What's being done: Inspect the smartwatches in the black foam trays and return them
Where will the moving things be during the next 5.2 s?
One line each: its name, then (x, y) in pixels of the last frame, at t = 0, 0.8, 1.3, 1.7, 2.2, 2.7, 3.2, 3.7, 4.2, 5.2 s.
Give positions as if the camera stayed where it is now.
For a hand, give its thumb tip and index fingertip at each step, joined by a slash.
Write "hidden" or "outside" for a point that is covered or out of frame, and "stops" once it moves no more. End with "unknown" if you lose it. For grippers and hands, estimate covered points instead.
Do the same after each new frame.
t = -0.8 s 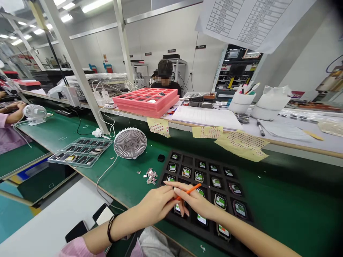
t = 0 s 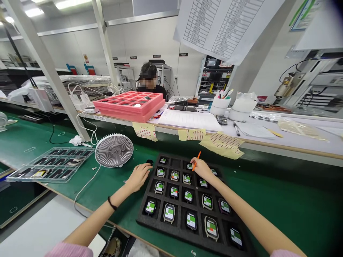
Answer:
orange stick tool: (197, 161) (193, 160) (192, 161) (199, 162) (210, 163) (211, 164) (213, 164) (213, 165) (215, 164) (217, 162)
black smartwatch: (163, 161) (163, 160) (166, 153) (177, 150) (188, 156) (189, 158) (190, 160) (189, 161) (189, 160) (188, 157)
black smartwatch: (190, 166) (189, 166) (187, 165) (190, 157) (199, 159) (199, 160) (202, 162) (203, 164) (204, 163) (206, 158)
left hand: (149, 171)/(154, 168) (161, 164)/(165, 158) (169, 157)/(166, 152) (180, 152)/(179, 145) (191, 152)/(192, 150) (195, 159)/(194, 154) (193, 156)/(195, 154) (192, 155)/(194, 155) (192, 155)/(194, 155) (192, 163)/(194, 150)
right hand: (193, 166)/(189, 163) (187, 165)/(187, 162) (184, 162)/(184, 162) (190, 154)/(187, 154) (200, 161)/(197, 154) (202, 161)/(197, 155) (204, 160)/(199, 156) (202, 163)/(199, 158) (206, 160)/(200, 157) (207, 162)/(204, 152)

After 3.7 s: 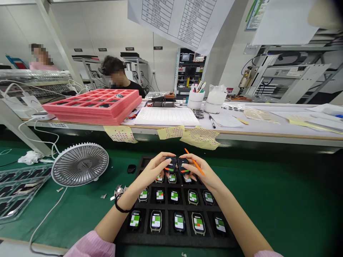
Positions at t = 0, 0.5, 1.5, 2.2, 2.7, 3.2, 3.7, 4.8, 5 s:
left hand: (172, 159)/(175, 157) (172, 158)/(175, 156) (172, 168)/(174, 152) (173, 164)/(172, 153) (170, 158)/(172, 152) (168, 155)/(173, 155) (173, 164)/(174, 152) (172, 160)/(175, 159) (171, 159)/(175, 158)
right hand: (183, 164)/(180, 159) (186, 161)/(181, 158) (187, 163)/(184, 152) (184, 162)/(180, 154) (183, 164)/(179, 155) stops

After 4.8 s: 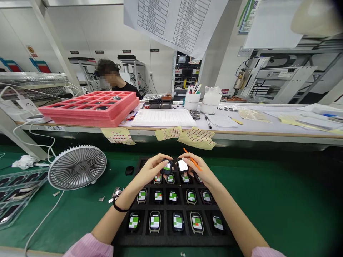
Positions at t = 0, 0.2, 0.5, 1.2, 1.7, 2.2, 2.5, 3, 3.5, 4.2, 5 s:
orange stick tool: (192, 159) (191, 161) (191, 161) (193, 160) (194, 160) (191, 161) (192, 160) (192, 159) (192, 159) (187, 164) (189, 168)
black smartwatch: (167, 166) (167, 164) (166, 163) (168, 164) (166, 169) (167, 164) (165, 166) (167, 161) (166, 161) (171, 169) (171, 175)
black smartwatch: (183, 165) (180, 163) (180, 163) (183, 163) (186, 166) (183, 164) (183, 164) (181, 160) (181, 161) (178, 168) (178, 173)
left hand: (170, 161)/(172, 160) (169, 160)/(172, 158) (170, 162)/(171, 157) (171, 165)/(173, 156) (170, 160)/(171, 163) (174, 169)/(172, 159) (171, 162)/(170, 163) (169, 162)/(170, 152) (171, 165)/(170, 154) (174, 177)/(177, 162) (171, 178)/(181, 164)
right hand: (183, 159)/(179, 159) (182, 163)/(177, 157) (180, 166)/(178, 157) (181, 164)/(180, 158) (182, 161)/(182, 160) (180, 170)/(179, 159) (182, 162)/(179, 159) (183, 165)/(179, 154) (183, 162)/(179, 154) (178, 164)/(173, 159) (179, 173)/(171, 163)

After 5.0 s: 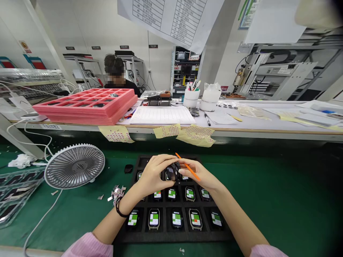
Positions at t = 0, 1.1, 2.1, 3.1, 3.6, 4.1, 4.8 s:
orange stick tool: (188, 166) (220, 180) (219, 186) (215, 183) (216, 184) (219, 181) (216, 178)
right hand: (178, 171)/(170, 161) (222, 169)/(198, 178) (217, 173)/(193, 180) (212, 170)/(191, 178) (213, 170)/(192, 178) (217, 167)/(195, 176) (216, 163)/(195, 179)

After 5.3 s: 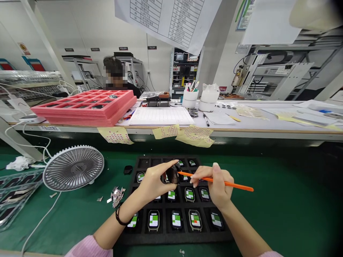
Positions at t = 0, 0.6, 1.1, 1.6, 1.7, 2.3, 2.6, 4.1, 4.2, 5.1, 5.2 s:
orange stick tool: (215, 181) (215, 172) (190, 167) (193, 168) (192, 168) (194, 166) (178, 163) hidden hidden (190, 155) (189, 156)
black smartwatch: (171, 175) (171, 174) (169, 169) (172, 169) (173, 169) (126, 163) (115, 173) (112, 176) stops
black smartwatch: (177, 171) (178, 172) (176, 165) (179, 165) (179, 166) (180, 167) (167, 168) hidden hidden hidden hidden
dark-cased smartwatch: (181, 163) hidden hidden hidden hidden hidden hidden hidden (179, 162) (164, 152) (164, 154)
dark-cased smartwatch: (192, 163) hidden hidden hidden hidden hidden hidden (190, 162) (190, 162) (180, 157) (178, 159)
left hand: (170, 181)/(179, 161) (169, 179)/(178, 160) (174, 174)/(176, 158) (178, 176)/(180, 166) (177, 176)/(177, 160) (132, 165)/(126, 157) (118, 174)/(116, 168) unknown
right hand: (214, 166)/(192, 179) (212, 162)/(191, 169) (173, 170)/(189, 173) (177, 169)/(193, 173) (178, 167)/(192, 173) (181, 164)/(192, 171) (164, 163)/(174, 167) (188, 158)/(189, 156) (188, 158)/(188, 156) (181, 160)/(178, 152) (180, 161)/(177, 153)

